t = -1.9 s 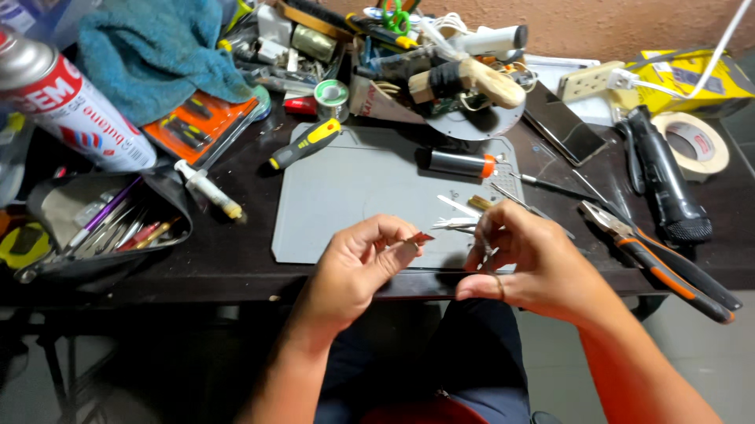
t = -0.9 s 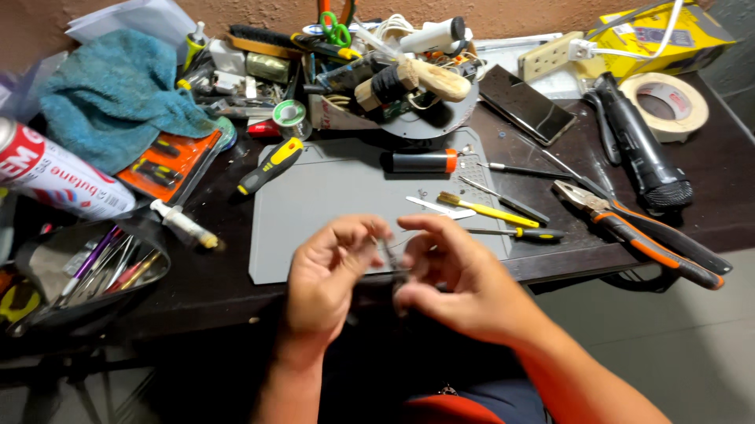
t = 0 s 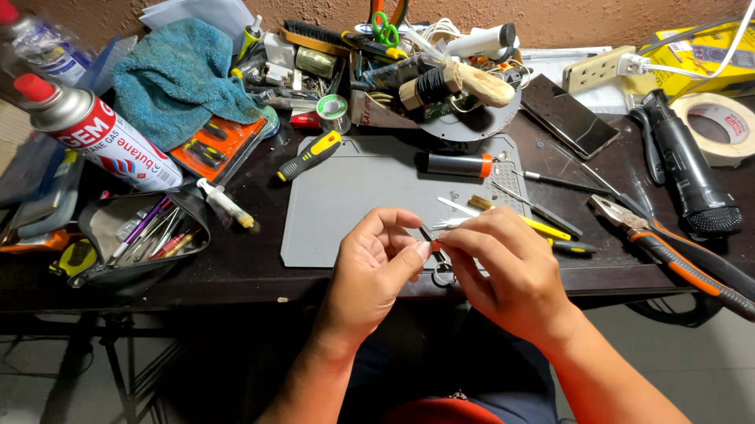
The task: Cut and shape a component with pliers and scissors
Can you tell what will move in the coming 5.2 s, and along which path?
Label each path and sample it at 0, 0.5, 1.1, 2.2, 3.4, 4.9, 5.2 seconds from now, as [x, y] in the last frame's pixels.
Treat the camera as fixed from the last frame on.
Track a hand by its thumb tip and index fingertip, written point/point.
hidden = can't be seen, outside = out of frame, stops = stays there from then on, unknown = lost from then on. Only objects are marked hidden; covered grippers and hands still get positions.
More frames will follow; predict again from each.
orange and black pliers: [661, 246] [661, 246] [661, 246] [661, 246] [661, 246] hidden [530, 329]
tiny copper-colored component: [433, 246] [438, 243] [432, 250] [428, 258] hidden hidden [428, 282]
left hand: [426, 245]/[420, 224] [433, 245]/[431, 227] [422, 239]/[426, 244] [405, 243]/[409, 253] [360, 221]/[368, 222] [379, 235]/[385, 223] [416, 284]/[424, 264]
right hand: [448, 241]/[437, 240] [457, 242]/[449, 242] [446, 248]/[441, 248] [452, 247]/[443, 252] [514, 246]/[510, 244] [707, 256]/[672, 258] [522, 356]/[505, 320]

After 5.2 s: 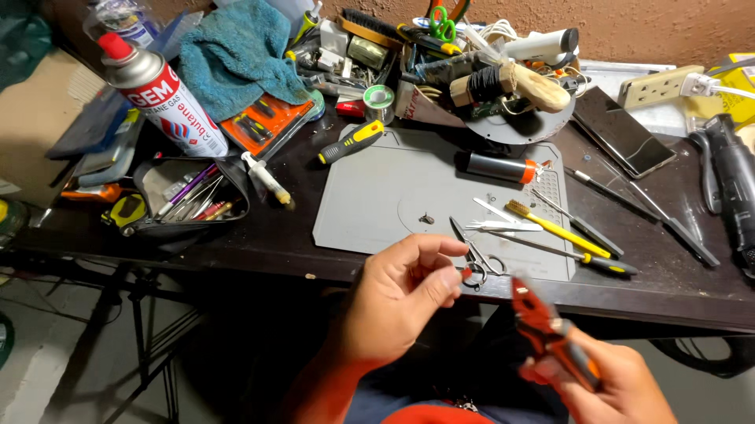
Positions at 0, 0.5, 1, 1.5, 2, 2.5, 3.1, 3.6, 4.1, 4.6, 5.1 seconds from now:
orange and black pliers: [557, 342] [526, 352] [530, 347] [525, 348] [527, 349] [525, 351] [528, 358] [535, 347] [527, 350] [529, 351] [523, 357]
tiny copper-colored component: [465, 273] [453, 317] [451, 313] [445, 315] [448, 327] [446, 336] [447, 337] [454, 313] [459, 313] [462, 316] [466, 311]
left hand: [453, 274]/[463, 255] [449, 313]/[453, 289] [444, 320]/[448, 324] [440, 324]/[435, 335] [434, 335]/[435, 346] [435, 342]/[433, 355] [438, 343]/[429, 357] [444, 317]/[452, 322] [452, 310]/[449, 324] [453, 314]/[447, 331] [458, 312]/[461, 322]
right hand: [545, 367]/[530, 329] [529, 373]/[516, 328] [544, 363]/[521, 325] [540, 361]/[512, 321] [559, 351]/[520, 319] [571, 360]/[519, 321] [565, 365]/[519, 326] [556, 367]/[526, 321] [567, 371]/[522, 322] [568, 371]/[522, 324] [516, 371]/[505, 336]

